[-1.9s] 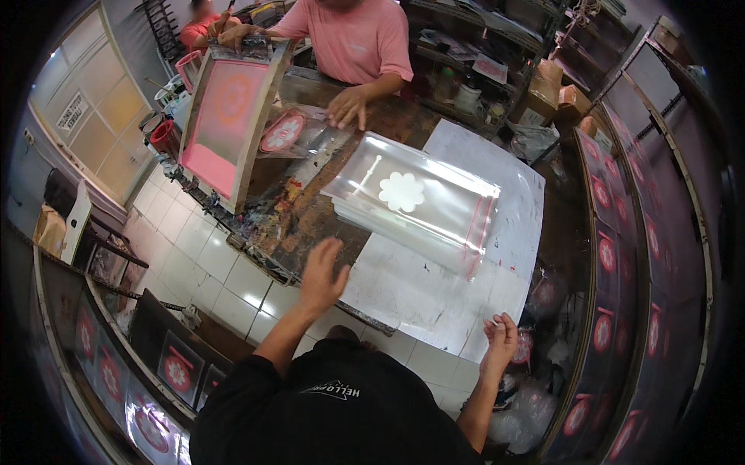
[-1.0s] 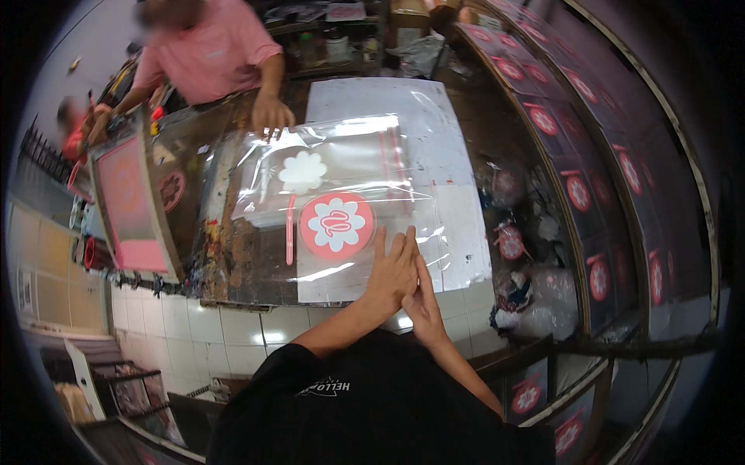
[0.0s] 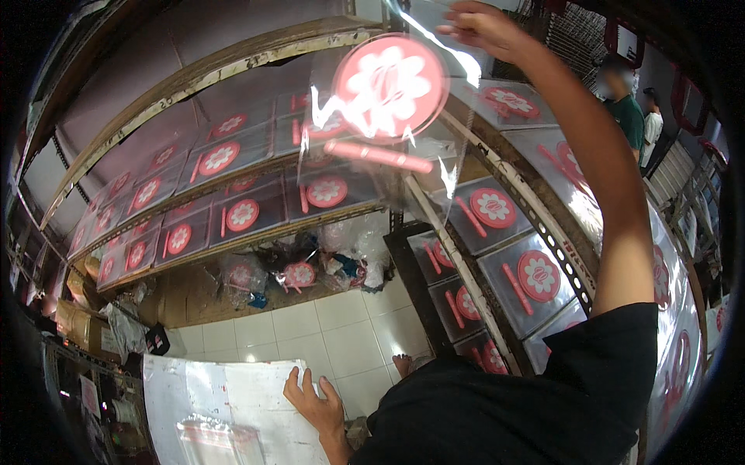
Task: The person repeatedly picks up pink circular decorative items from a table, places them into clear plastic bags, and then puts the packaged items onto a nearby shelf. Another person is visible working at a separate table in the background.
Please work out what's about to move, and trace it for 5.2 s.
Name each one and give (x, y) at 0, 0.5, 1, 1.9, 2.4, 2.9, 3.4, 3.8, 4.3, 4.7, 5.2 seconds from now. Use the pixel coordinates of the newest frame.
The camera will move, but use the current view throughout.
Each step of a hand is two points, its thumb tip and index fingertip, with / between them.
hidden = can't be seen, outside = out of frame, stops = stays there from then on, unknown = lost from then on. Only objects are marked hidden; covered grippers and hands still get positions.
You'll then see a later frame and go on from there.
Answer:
clear plastic bag with pink flower print: (387, 93) (500, 94) (505, 112) (504, 110) (501, 102) stops
clear plastic bag with pink flower print: outside outside outside outside outside outside outside outside (276, 457) (312, 377) (355, 197)
left hand: (319, 383)/(306, 374) (321, 356)/(306, 348) (313, 362)/(299, 358) (316, 363)/(302, 359) (321, 379)/(307, 372) (337, 456)/(318, 456) outside outside (323, 439)/(296, 434) (371, 444)/(338, 436) (317, 443)/(302, 437)
right hand: (448, 22)/(440, 14) (553, 95)/(557, 105) (557, 106)/(562, 111) (560, 107)/(562, 103) (482, 42)/(478, 32) (259, 315)/(236, 308) (333, 387)/(322, 383) (358, 423)/(341, 418) (331, 450)/(307, 427) (325, 339)/(315, 323) (411, 96)/(396, 83)

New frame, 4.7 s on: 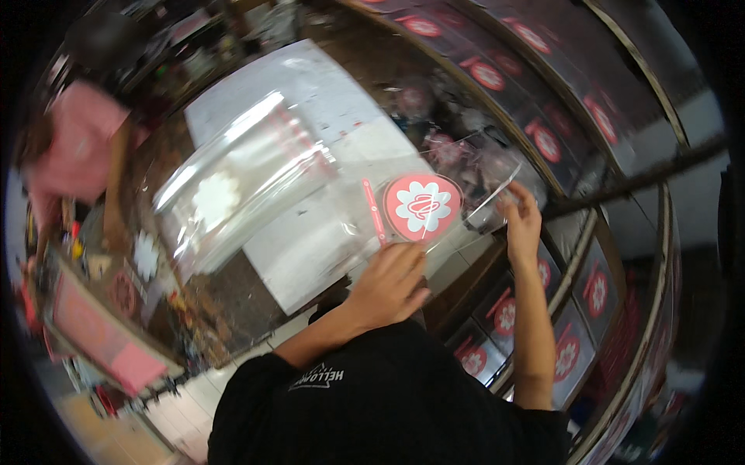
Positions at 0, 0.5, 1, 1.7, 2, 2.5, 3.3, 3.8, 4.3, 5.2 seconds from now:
clear plastic bag with pink flower print: (431, 203) (628, 186) (672, 327) (653, 342) (652, 340) (658, 349) stops
clear plastic bag with pink flower print: (142, 256) hidden hidden hidden hidden hidden hidden hidden hidden (206, 259)
left hand: (424, 293)/(424, 257) (355, 240)/(357, 221) (356, 228)/(358, 207) (367, 229)/(361, 207) (366, 229)/(361, 206) (363, 226)/(360, 205) (318, 287)/(312, 268) (268, 317)/(248, 295) (268, 317)/(252, 295) (257, 254)/(254, 234)
right hand: (507, 199)/(509, 184) (687, 196)/(686, 181) (673, 378)/(673, 377) (656, 385)/(654, 388) (655, 388)/(656, 384) (688, 370)/(693, 369) (427, 208)/(419, 182) (380, 348)/(380, 351) (386, 330)/(386, 329) (372, 339)/(372, 331)

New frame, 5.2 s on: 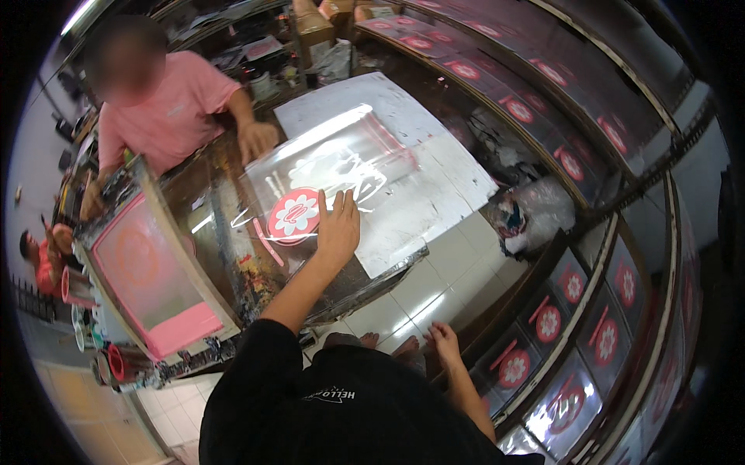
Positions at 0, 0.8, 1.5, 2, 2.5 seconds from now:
clear plastic bag with pink flower print: (312, 209) (533, 208) (677, 372) (655, 387) (657, 381)
left hand: (353, 220)/(351, 203) (428, 298)/(434, 266) (368, 280)/(368, 251) unknown
right hand: (432, 328)/(432, 323) (596, 178)/(593, 166) unknown

